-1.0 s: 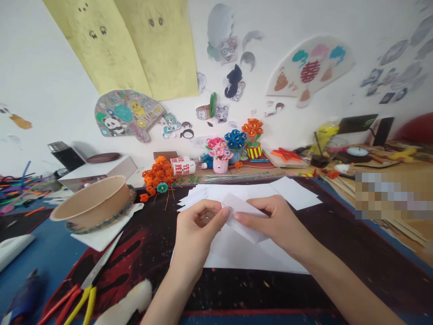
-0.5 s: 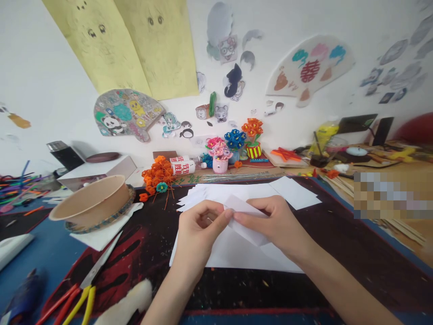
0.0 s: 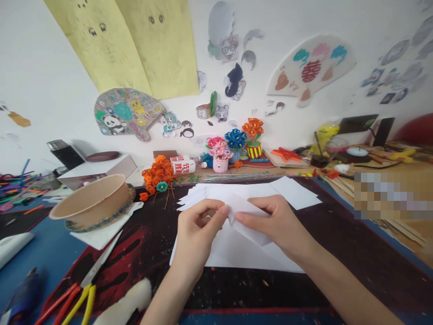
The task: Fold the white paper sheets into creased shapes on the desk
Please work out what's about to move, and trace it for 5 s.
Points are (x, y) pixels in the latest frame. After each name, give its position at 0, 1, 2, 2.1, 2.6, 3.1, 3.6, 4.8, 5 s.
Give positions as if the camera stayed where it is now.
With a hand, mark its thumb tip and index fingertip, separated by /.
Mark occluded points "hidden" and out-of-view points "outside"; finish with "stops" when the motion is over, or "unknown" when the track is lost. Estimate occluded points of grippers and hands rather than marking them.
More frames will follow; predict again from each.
left hand: (230, 208)/(229, 215) (226, 206)/(228, 217) (228, 208)/(229, 216) (229, 209)/(230, 216) (229, 210)/(231, 218) (228, 208)/(233, 220) (237, 214)/(236, 229) (235, 214)/(225, 236) (231, 211)/(229, 232)
right hand: (236, 216)/(239, 226) (235, 214)/(243, 227) (234, 217)/(243, 227) (233, 218)/(243, 226) (235, 215)/(244, 227) (236, 212)/(248, 227) (239, 209)/(256, 226) (239, 216)/(264, 228) (239, 219)/(262, 229)

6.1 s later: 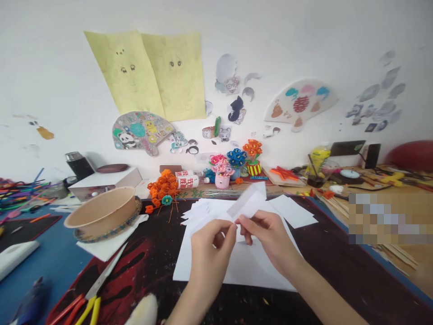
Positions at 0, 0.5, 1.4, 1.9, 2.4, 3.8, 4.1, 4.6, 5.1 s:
folded white paper: (248, 203) (233, 209) (230, 203) (235, 203) (235, 206) (232, 205) stops
left hand: (233, 226)/(236, 232) (225, 234)/(238, 229) (230, 222)/(220, 205) (228, 220)/(228, 233) (228, 221)/(228, 238) (232, 223)/(231, 236) stops
right hand: (240, 218)/(240, 230) (242, 221)/(248, 244) (234, 226)/(236, 236) (233, 228)/(232, 237) (231, 232)/(234, 243) (235, 227)/(238, 247) (235, 221)/(239, 240) (234, 221)/(237, 241) (232, 222)/(236, 239)

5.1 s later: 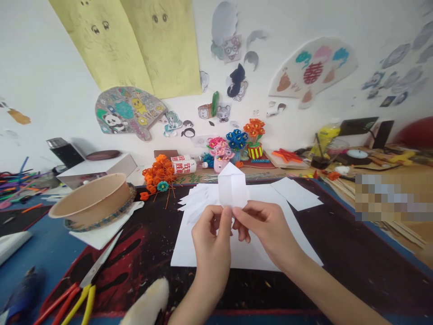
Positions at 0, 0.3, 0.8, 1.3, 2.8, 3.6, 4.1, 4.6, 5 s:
folded white paper: (232, 187) (233, 188) (231, 188) (232, 188) (226, 193) (225, 191) (232, 209) stops
left hand: (231, 208)/(234, 222) (233, 209)/(235, 222) (231, 207)/(233, 224) (228, 206)/(233, 227) (224, 209)/(225, 228) (225, 203)/(224, 210) (219, 202)/(215, 202) (219, 204)/(217, 205) (221, 202)/(223, 200)
right hand: (232, 208)/(236, 227) (232, 209)/(238, 226) (230, 210)/(237, 228) (232, 212)/(239, 228) (233, 214)/(238, 232) (236, 214)/(245, 227) (248, 216)/(260, 223) (240, 202)/(245, 213) (240, 202)/(238, 209)

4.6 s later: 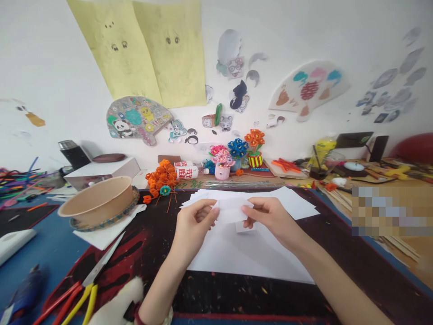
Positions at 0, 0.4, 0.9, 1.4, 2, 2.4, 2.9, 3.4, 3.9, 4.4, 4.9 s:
folded white paper: (231, 211) (232, 213) (232, 215) (235, 217) (234, 216) (233, 218) (235, 228) (230, 215) (226, 205) (230, 203) (230, 204)
left hand: (221, 209)/(218, 210) (222, 207)/(224, 205) (223, 210)/(226, 206) (228, 213)/(230, 211) (227, 211)/(228, 210) (226, 210)/(226, 211) (231, 220)/(231, 226) (234, 213)/(228, 221) (226, 206)/(223, 212) (226, 208)/(226, 213) (226, 207)/(223, 218)
right hand: (240, 207)/(245, 219) (240, 207)/(238, 214) (242, 206)/(235, 203) (244, 205)/(239, 208) (241, 207)/(236, 203) (241, 207)/(233, 213) (236, 215)/(234, 221) (235, 214)/(236, 225) (234, 213)/(236, 224) (241, 213)/(246, 232) (239, 212)/(245, 231)

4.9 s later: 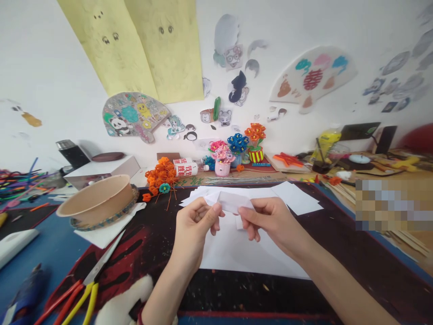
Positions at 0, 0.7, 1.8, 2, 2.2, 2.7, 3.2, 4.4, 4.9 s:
folded white paper: (229, 201) (229, 203) (232, 203) (231, 201) (231, 200) (231, 199) (233, 201) (239, 195) (239, 199)
left hand: (224, 205)/(221, 216) (224, 203)/(223, 215) (227, 205)/(230, 221) (224, 203)/(228, 221) (224, 203)/(229, 220) (225, 205)/(229, 221) (227, 205)/(231, 224) (224, 205)/(211, 206) (226, 209)/(222, 213)
right hand: (238, 209)/(245, 229) (234, 211)/(240, 227) (237, 206)/(241, 220) (235, 210)/(238, 219) (236, 206)/(238, 219) (240, 206)/(240, 219) (242, 202)/(241, 219) (243, 199)/(244, 215) (241, 203)/(241, 216)

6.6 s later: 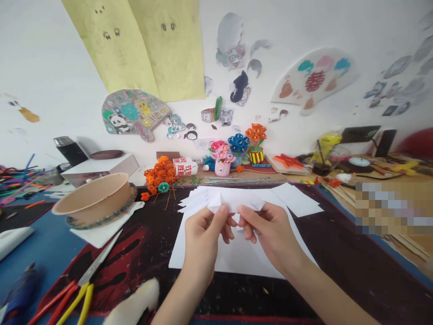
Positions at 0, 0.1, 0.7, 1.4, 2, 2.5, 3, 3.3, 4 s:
folded white paper: (235, 200) (236, 199) (235, 197) (234, 196) (247, 241) (240, 255) (225, 197) (235, 207) (236, 207)
left hand: (228, 206)/(234, 221) (228, 205)/(233, 224) (224, 206)/(229, 224) (227, 206)/(229, 221) (241, 253)/(250, 232) (239, 224)/(234, 231) (220, 205)/(203, 202) (213, 213)/(225, 203) (223, 217)/(230, 214)
right hand: (239, 207)/(241, 221) (240, 206)/(242, 220) (245, 201)/(243, 221) (249, 197)/(244, 215) (251, 235)/(271, 250) (239, 232)/(254, 247) (242, 204)/(241, 195) (251, 204)/(245, 200) (254, 211)/(250, 204)

